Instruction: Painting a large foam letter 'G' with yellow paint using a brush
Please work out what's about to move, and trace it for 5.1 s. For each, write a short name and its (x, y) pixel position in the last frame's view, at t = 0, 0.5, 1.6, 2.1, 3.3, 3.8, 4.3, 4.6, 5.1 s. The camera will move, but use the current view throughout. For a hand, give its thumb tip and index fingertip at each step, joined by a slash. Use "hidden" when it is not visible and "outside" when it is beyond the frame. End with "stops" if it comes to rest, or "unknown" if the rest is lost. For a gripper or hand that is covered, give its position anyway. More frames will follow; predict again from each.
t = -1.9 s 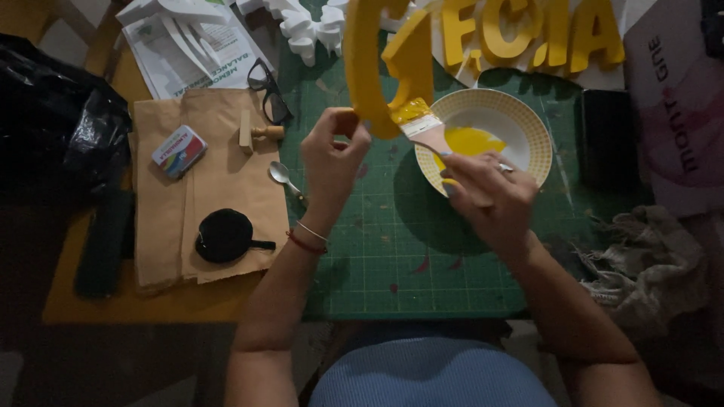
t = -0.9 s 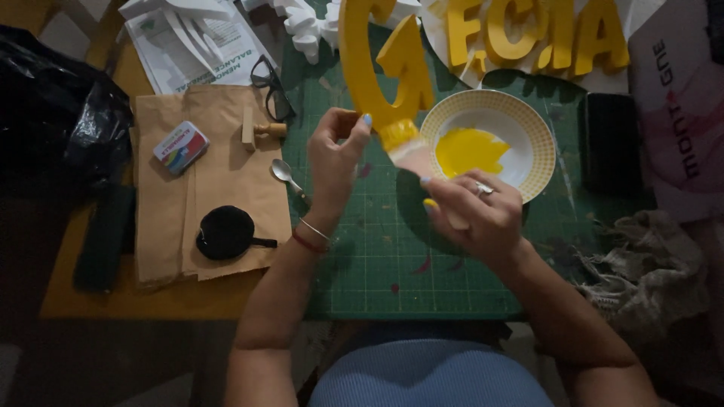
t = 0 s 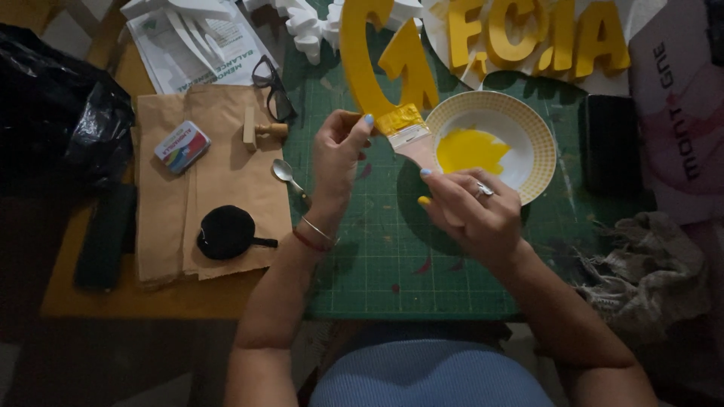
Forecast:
large yellow foam letter G: (387, 61) (384, 62) (391, 68) (394, 67) (402, 70) (405, 69) (399, 68) (393, 68) (399, 72)
flat wooden-handled paintbrush: (423, 156) (438, 151) (438, 175) (433, 164) (435, 164) (437, 172) (444, 180) (499, 134) (463, 150)
right hand: (426, 197)/(422, 177) (447, 189)/(446, 178) (449, 199)/(446, 186) (441, 198)/(436, 187) (442, 200)/(440, 188) (449, 200)/(445, 189) (465, 206)/(457, 195) (533, 156)/(517, 152) (477, 169)/(477, 163)

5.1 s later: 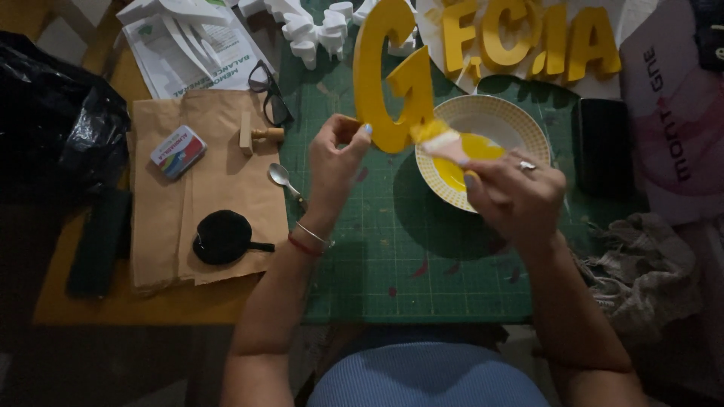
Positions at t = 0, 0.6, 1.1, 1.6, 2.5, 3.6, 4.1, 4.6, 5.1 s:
large yellow foam letter G: (393, 77) (380, 74) (399, 80) (394, 75) (371, 64) (377, 82) (387, 82) (384, 81) (380, 81)
flat wooden-handled paintbrush: (457, 154) (465, 165) (494, 141) (522, 115) (494, 126) (426, 96) (459, 64) (438, 82) (417, 97)
left hand: (366, 131)/(367, 126) (346, 121)/(354, 122) (354, 125)/(371, 127) (351, 122)/(367, 127) (347, 112)/(346, 114) (360, 122)/(359, 126) stops
right hand: (470, 172)/(471, 166) (504, 168)/(488, 169) (563, 123)/(530, 137) (584, 116)/(558, 115) (540, 136)/(518, 131) (436, 127)/(431, 112) (482, 83)/(474, 77) (449, 91)/(448, 85) (432, 126)/(425, 116)

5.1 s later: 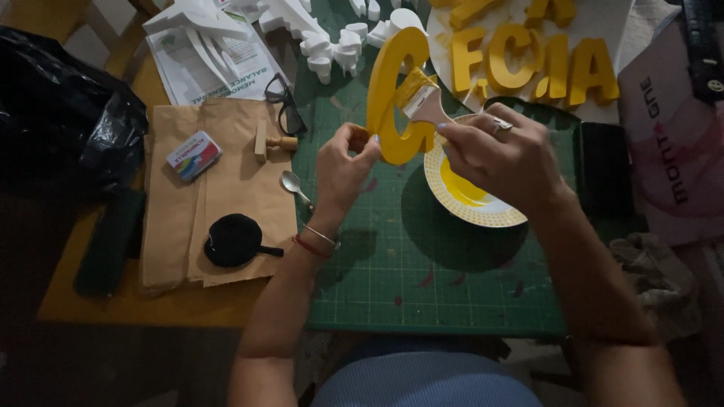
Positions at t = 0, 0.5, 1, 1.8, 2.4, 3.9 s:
large yellow foam letter G: (398, 97) (402, 98) (417, 106) (441, 139) (445, 142) (415, 133)
flat wooden-handled paintbrush: (434, 113) (475, 90) (492, 53) (499, 33) (523, 56) (430, 164)
left hand: (380, 138)/(374, 140) (377, 139)/(375, 138) (382, 144)/(383, 142) (399, 161)/(402, 160) (404, 161)/(409, 162) (384, 165)/(388, 166)
right hand: (447, 140)/(441, 131) (487, 109)/(490, 103) (541, 20)/(534, 40) (493, 18)/(496, 24) (534, 34)/(531, 36) (440, 199)/(435, 182)

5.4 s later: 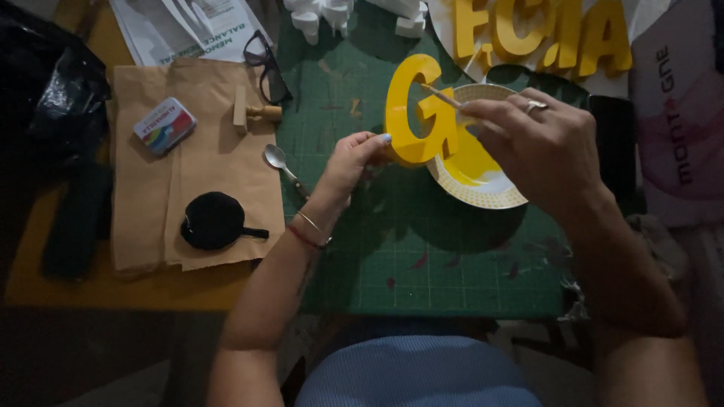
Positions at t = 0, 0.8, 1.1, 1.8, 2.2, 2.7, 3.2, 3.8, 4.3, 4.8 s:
flat wooden-handled paintbrush: (450, 102) (429, 145) (428, 173) (426, 191) (465, 68) (431, 74) (422, 153) (456, 166) (474, 156) (457, 164)
right hand: (473, 114)/(465, 108) (428, 178)/(429, 151) (433, 211)/(422, 186) (438, 228)/(427, 204) (477, 61)/(472, 56) (436, 75)/(440, 61) (441, 181)/(422, 155) (475, 197)/(464, 174) (505, 190)/(478, 155) (474, 194)/(456, 160)

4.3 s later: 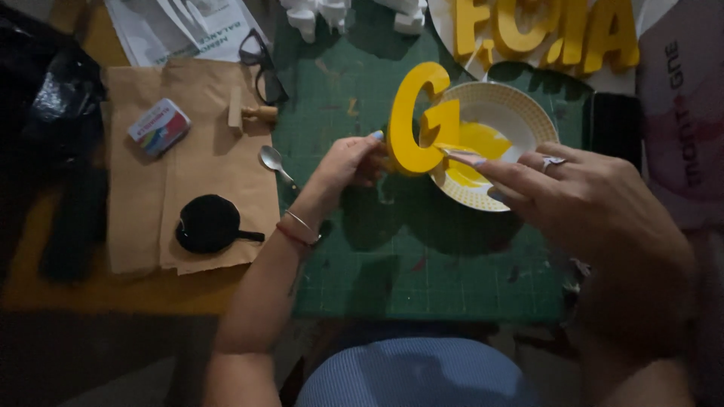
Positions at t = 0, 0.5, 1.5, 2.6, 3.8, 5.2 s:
flat wooden-handled paintbrush: (468, 159) (451, 167) (509, 106) (494, 151) (471, 167) (418, 174)
left hand: (375, 137)/(389, 152) (374, 139)/(388, 151) (386, 151)/(392, 150) (376, 141)/(385, 148) (381, 147)/(387, 150) (383, 148)/(388, 151)
right hand: (501, 194)/(472, 159) (469, 198)/(449, 164) (527, 118)/(521, 99) (507, 162)/(501, 152) (482, 189)/(479, 176) (419, 205)/(414, 192)

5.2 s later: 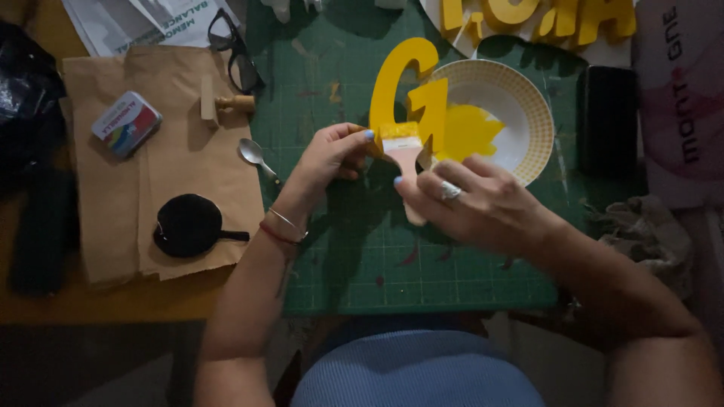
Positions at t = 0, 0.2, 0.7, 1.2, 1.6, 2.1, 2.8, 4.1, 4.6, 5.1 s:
large yellow foam letter G: (407, 98) (408, 100) (403, 94) (396, 91) (400, 89) outside outside outside outside outside
flat wooden-handled paintbrush: (406, 164) (400, 210) (438, 123) (439, 80) (469, 73) (584, 85) (531, 102) (520, 116) stops
left hand: (369, 135)/(375, 138) (368, 135)/(375, 137) (370, 137)/(377, 135) (365, 136)/(372, 134) (367, 133)/(374, 131) (381, 42)/(385, 43) outside outside outside outside
right hand: (408, 197)/(402, 184) (412, 243)/(404, 234) (472, 77)/(469, 83) (465, 29)/(458, 32) (523, 22)/(513, 30) (664, 52)/(656, 54) (581, 90)/(583, 83) unknown

